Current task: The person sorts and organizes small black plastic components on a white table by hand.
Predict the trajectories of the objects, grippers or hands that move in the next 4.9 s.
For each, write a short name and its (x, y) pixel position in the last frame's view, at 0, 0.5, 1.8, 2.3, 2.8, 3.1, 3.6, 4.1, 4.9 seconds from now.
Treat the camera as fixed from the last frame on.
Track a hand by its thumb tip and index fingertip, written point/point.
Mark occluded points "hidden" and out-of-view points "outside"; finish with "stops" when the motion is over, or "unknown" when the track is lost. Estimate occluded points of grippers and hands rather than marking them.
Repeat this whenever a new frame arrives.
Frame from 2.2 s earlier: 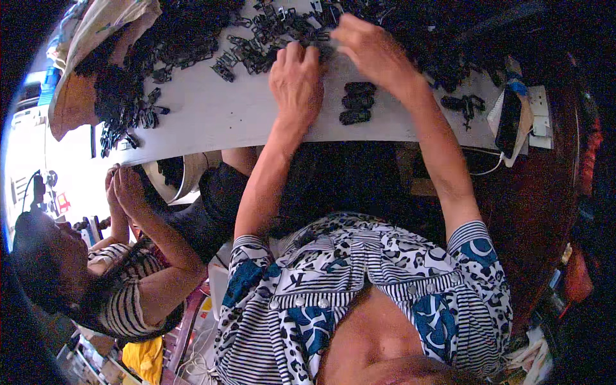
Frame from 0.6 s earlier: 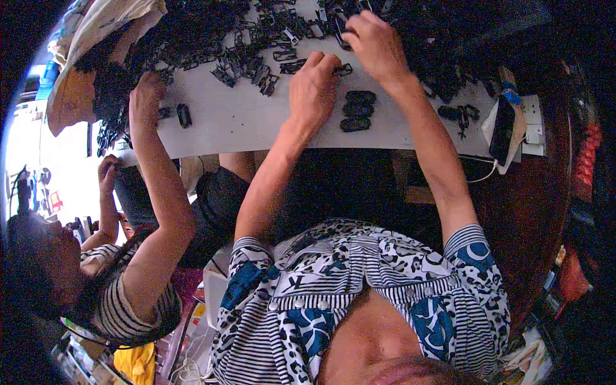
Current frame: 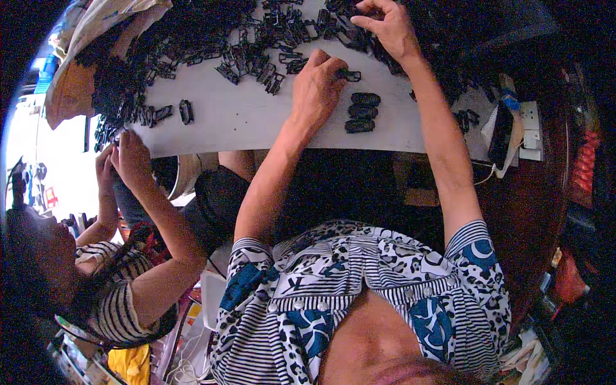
black plastic buckle: (348, 75) (341, 78) (363, 80) (365, 88) stops
black plastic buckle frame: hidden hidden hidden hidden hidden hidden hidden (305, 66) (353, 45)
left hand: (341, 81)/(343, 67) (334, 84)/(333, 69) (311, 74)/(312, 65) (292, 61)/(290, 42) (284, 35)/(294, 26) (299, 46)/(300, 30) (268, 38)/(262, 22) (307, 71)/(296, 60) (350, 52)/(346, 41)
right hand: (355, 16)/(364, 12) (348, 59)/(356, 45) (368, 84)/(364, 74) (342, 31)/(350, 29) (344, 25)/(350, 18) (329, 20)/(339, 14) (321, 34)/(324, 26) (322, 47)/(313, 36) (354, 44)/(348, 43)

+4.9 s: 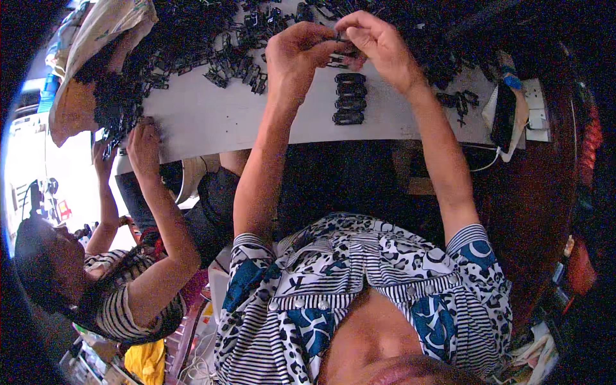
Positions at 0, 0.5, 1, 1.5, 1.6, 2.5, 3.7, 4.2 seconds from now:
black plastic buckle: (337, 62) (337, 58) (321, 57) (331, 61) (337, 60) (341, 62) (348, 72) (348, 72)
black plastic buckle frame: (341, 38) (377, 51) (364, 64) (354, 59) (350, 56) hidden hidden hidden
left hand: (338, 45)/(333, 34) (336, 62)/(339, 53) (319, 59)/(319, 46) (324, 61)/(328, 45) (326, 61)/(333, 43) (332, 67)/(334, 36) (300, 73)/(301, 61) (299, 42)/(301, 37)
right hand: (340, 37)/(336, 36) (369, 57)/(370, 39) (366, 72)/(364, 55) (359, 67)/(355, 50) (358, 63)/(351, 48) (352, 65)/(352, 53) (345, 43)/(337, 27) (344, 49)/(338, 33)

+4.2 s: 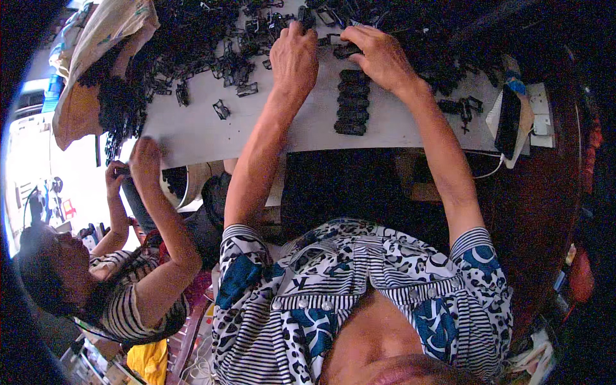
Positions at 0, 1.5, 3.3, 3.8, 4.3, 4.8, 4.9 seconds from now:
black plastic buckle: (350, 128) (350, 128) (350, 128) (351, 117) (319, 109) (233, 117) (219, 114)
black plastic buckle: (352, 115) (352, 115) (352, 115) (353, 103) (329, 101) (244, 114) (229, 111)
black plastic buckle: (353, 102) (353, 102) (353, 102) (353, 102) (334, 93) (252, 111) (239, 109)
black plastic buckle: (353, 90) (353, 90) (353, 90) (353, 90) (339, 84) (285, 87) (274, 88)
black plastic buckle: (354, 76) (354, 76) (354, 76) (354, 76) (345, 75) (304, 81) (294, 84)
black plastic buckle: (346, 50) (346, 42) (338, 57) (355, 65) (345, 72) (299, 80) (290, 82)
left hand: (307, 44)/(309, 40) (306, 54)/(310, 40) (322, 66)/(318, 51) (356, 130)/(360, 114) (338, 126)/(339, 112) (262, 122)/(253, 116) (248, 117)/(238, 111)
right hand: (351, 52)/(346, 36) (348, 50)/(348, 34) (348, 56)/(345, 47) (366, 67)/(362, 58) (339, 96)/(330, 69) (263, 109)/(266, 80) (249, 108)/(252, 82)

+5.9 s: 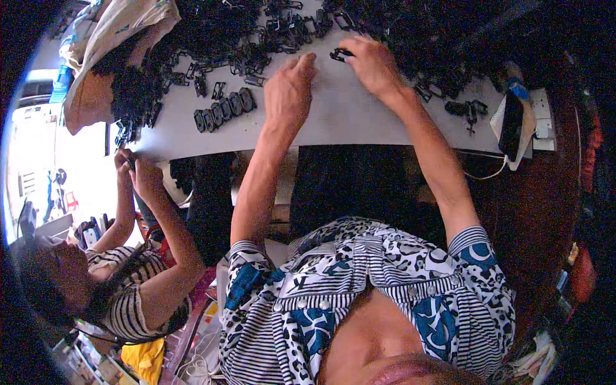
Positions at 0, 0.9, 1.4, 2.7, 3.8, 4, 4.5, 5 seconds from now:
black plastic buckle: (341, 55) (348, 76) (339, 89) (353, 105) stops
black plastic buckle: hidden hidden hidden (406, 89) (373, 73) (366, 72) (348, 81) (341, 85)
black plastic buckle insert: hidden hidden hidden (338, 74) (344, 79) (348, 82) (337, 83) hidden
left hand: (306, 75)/(308, 64) (326, 96)/(324, 81) (332, 101)/(329, 83) (328, 83)/(333, 66) (333, 90)/(333, 72) (336, 90)/(336, 73) (338, 92)/(338, 75) (340, 94)/(339, 77)
right hand: (350, 55)/(345, 46) (352, 83)/(348, 66) (352, 91)/(347, 82) (405, 97)/(408, 82) (378, 83)/(373, 66) (372, 83)/(369, 63) (360, 91)/(356, 74) (361, 92)/(362, 83)

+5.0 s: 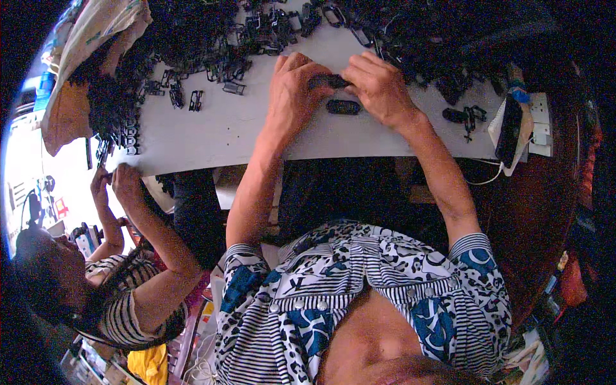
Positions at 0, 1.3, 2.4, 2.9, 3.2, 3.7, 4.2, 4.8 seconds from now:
black plastic buckle: hidden hidden hidden hidden hidden hidden (343, 34) (352, 59)
black plastic buckle insert: hidden (287, 35) (283, 29) (270, 42) (275, 48) (289, 61) (304, 48) (317, 55)
left hand: (328, 89)/(326, 72) (279, 46)/(281, 36) (279, 33)/(280, 14) (271, 48)/(264, 32) (271, 46)/(263, 47) (296, 55)/(291, 45) (315, 49)/(311, 42) (317, 57)/(318, 44)
right hand: (349, 88)/(351, 78) (333, 27)/(327, 22) (283, 19)/(289, 21) (272, 33)/(283, 29) (275, 36)/(287, 40) (324, 18)/(331, 9) (342, 43)/(346, 27) (353, 66)/(353, 50)

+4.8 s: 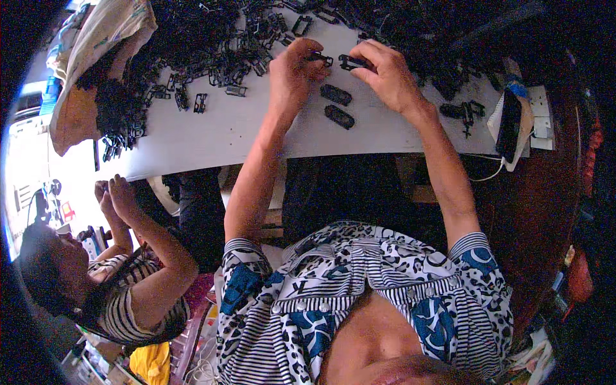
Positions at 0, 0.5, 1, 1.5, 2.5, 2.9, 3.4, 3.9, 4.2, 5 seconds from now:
black plastic buckle: (336, 94) (336, 94) (336, 94) (336, 94) (336, 94) (337, 105) stops
black plastic buckle: (353, 63) (344, 56) (342, 57) (328, 62) (338, 76) (337, 95) stops
black plastic buckle insert: hidden hidden hidden hidden hidden hidden (309, 52) (316, 66) stops
black plastic buckle frame: hidden hidden hidden hidden hidden hidden hidden (305, 32) (303, 41) (325, 60)
left hand: (321, 62)/(321, 49) (312, 62)/(311, 43) (308, 69)/(306, 57) (328, 77)/(322, 56) (335, 126)/(347, 109) (332, 128)/(338, 114) (307, 58)/(310, 39) (310, 66)/(310, 58) (304, 38)/(305, 29) (305, 78)/(300, 62)
right hand: (355, 70)/(355, 54) (347, 64)/(347, 47) (346, 65)/(344, 47) (342, 65)/(335, 51) (350, 78)/(346, 67) (337, 78)/(335, 67) (316, 52)/(311, 42) (309, 31)/(304, 24) (308, 42)/(310, 39) (327, 67)/(322, 52)

